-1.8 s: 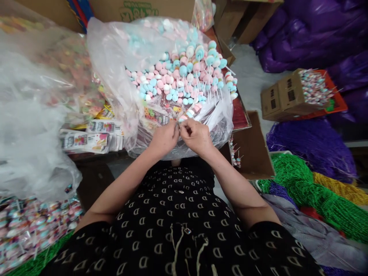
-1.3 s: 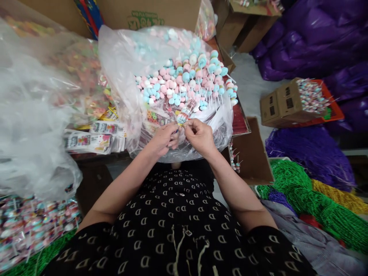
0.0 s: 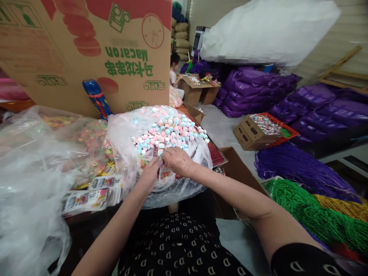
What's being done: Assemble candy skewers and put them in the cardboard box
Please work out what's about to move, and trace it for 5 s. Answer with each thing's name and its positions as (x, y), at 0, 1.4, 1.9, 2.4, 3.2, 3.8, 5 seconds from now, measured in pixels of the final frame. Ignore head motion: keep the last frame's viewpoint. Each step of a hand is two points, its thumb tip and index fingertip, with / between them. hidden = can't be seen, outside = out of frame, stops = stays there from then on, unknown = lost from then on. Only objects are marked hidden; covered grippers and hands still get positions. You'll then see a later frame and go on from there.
wrapped candy skewer: (161, 155) (159, 160) (170, 169) (166, 155) (178, 155) (238, 176) hidden
left hand: (164, 159)/(162, 163) (155, 153)/(148, 139) unknown
right hand: (164, 158)/(164, 159) (164, 161)/(166, 168) (175, 149)/(170, 153) (172, 151)/(171, 155) (185, 147)/(184, 153) (242, 166)/(236, 168) (173, 161)/(169, 161)

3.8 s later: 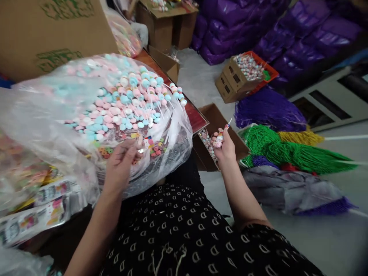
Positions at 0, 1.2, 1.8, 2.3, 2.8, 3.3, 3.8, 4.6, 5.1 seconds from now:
clear printed candy wrapper: hidden (129, 152) (137, 145) (134, 147) (124, 142) (129, 147) (128, 149) (120, 147) (113, 144)
left hand: (137, 147)/(136, 142) (125, 156)/(126, 151) (133, 151)/(134, 150) (129, 149)/(129, 157) (113, 146)/(118, 158) (119, 155)/(125, 153) (117, 152)/(121, 151) (106, 146)/(116, 156) (98, 142)/(110, 154)
right hand: (223, 127)/(217, 130) (138, 145)/(133, 145) (147, 142)/(145, 138) (146, 137)/(155, 147) (139, 252)/(132, 254) (133, 144)/(145, 150) (132, 145)/(141, 149) (122, 135)/(141, 147) (114, 135)/(140, 149)

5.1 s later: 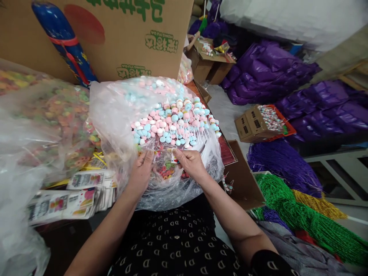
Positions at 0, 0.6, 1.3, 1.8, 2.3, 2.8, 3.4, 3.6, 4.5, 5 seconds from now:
clear printed candy wrapper: (163, 156) (155, 154) (153, 148) (164, 152) (179, 167) (181, 171) (181, 168) (182, 167) (171, 160) (184, 167)
pastel marshmallow candy skewer: hidden hidden (194, 128) (197, 155) (189, 145) (179, 154) (187, 145) (183, 148) (200, 165) (203, 145)
left hand: (154, 150)/(152, 161) (140, 146)/(142, 161) (130, 141)/(138, 159) (148, 143)/(152, 164) (168, 159)/(162, 170) (175, 166)/(171, 171) (176, 162)/(171, 169) (175, 163)/(173, 164) (164, 152)/(157, 161) (177, 159)/(169, 164)
right hand: (173, 149)/(182, 167) (190, 116)/(193, 118) (207, 147)/(202, 148) (217, 169)/(210, 169) (206, 164)/(198, 164) (198, 170)/(189, 170) (199, 166)/(191, 167) (200, 166)/(191, 167) (218, 182)/(210, 182) (211, 173)/(205, 169)

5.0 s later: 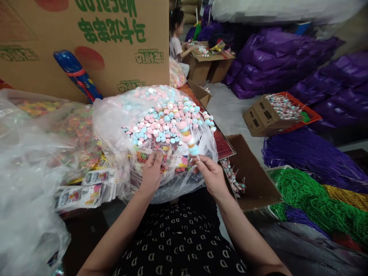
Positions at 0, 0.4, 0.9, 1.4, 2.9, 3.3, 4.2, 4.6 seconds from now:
clear printed candy wrapper: (173, 159) (173, 161) (176, 163) (180, 163) (161, 158) (172, 165) (177, 167) (180, 170)
pastel marshmallow candy skewer: (188, 138) (175, 144) (172, 147) (179, 144) (186, 166) (197, 141) (192, 146) (181, 150)
left hand: (163, 152)/(160, 158) (164, 154)/(163, 161) (168, 159)/(167, 165) (174, 161)/(173, 165) (155, 152)/(152, 160) (158, 160)/(158, 164) (166, 163)/(166, 167) (174, 169)/(174, 169)
right hand: (196, 162)/(193, 160) (186, 162)/(183, 158) (187, 161)/(184, 158) (189, 160)/(187, 158) (194, 181)/(191, 182) (190, 161)/(186, 160) (186, 168)/(186, 167) (179, 173)/(181, 173)

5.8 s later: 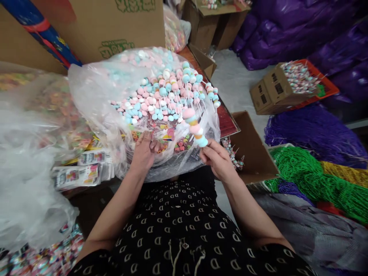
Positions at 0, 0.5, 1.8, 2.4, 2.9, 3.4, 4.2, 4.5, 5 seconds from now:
clear printed candy wrapper: (161, 135) (160, 133) (174, 143) (178, 143) (177, 142) (176, 146) (174, 149) (171, 140) (160, 138)
pastel marshmallow candy skewer: (195, 128) (190, 142) (187, 126) (185, 128) (194, 122) (187, 125) (181, 128) (186, 120) (191, 143)
left hand: (151, 128)/(148, 141) (146, 125)/(145, 140) (163, 141)/(161, 150) (164, 142)/(164, 150) (165, 144)/(167, 150) (166, 144)/(169, 147) (165, 143)/(166, 149) (162, 137)/(160, 148) (151, 129)/(144, 141)
right hand: (201, 146)/(198, 149) (204, 154)/(203, 159) (188, 139)/(188, 147) (188, 138)/(187, 148) (195, 135)/(191, 144) (183, 140)/(184, 147) (182, 145)/(182, 151) (182, 138)/(185, 148) (200, 155)/(195, 162)

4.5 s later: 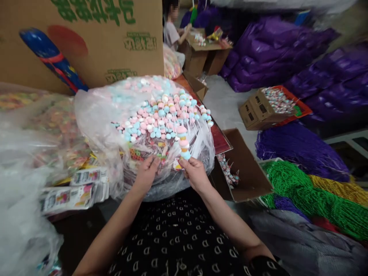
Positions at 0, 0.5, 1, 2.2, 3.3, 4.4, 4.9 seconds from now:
clear printed candy wrapper: (170, 161) (159, 158) (170, 164) (176, 168) (170, 165) (162, 152) (163, 154)
pastel marshmallow candy skewer: (183, 143) (188, 164) (199, 148) (179, 152) (191, 170) (170, 160) (165, 156)
left hand: (161, 158)/(158, 168) (150, 150)/(143, 161) (159, 158)/(156, 165) (167, 164)/(164, 171) (161, 158)/(158, 165) (167, 147)/(170, 150) (165, 150)/(169, 149)
right hand: (180, 160)/(182, 168) (197, 176)/(192, 182) (199, 167)/(195, 169) (182, 165)/(183, 174) (207, 180)/(209, 188) (184, 174)/(179, 174) (178, 172)/(177, 172)

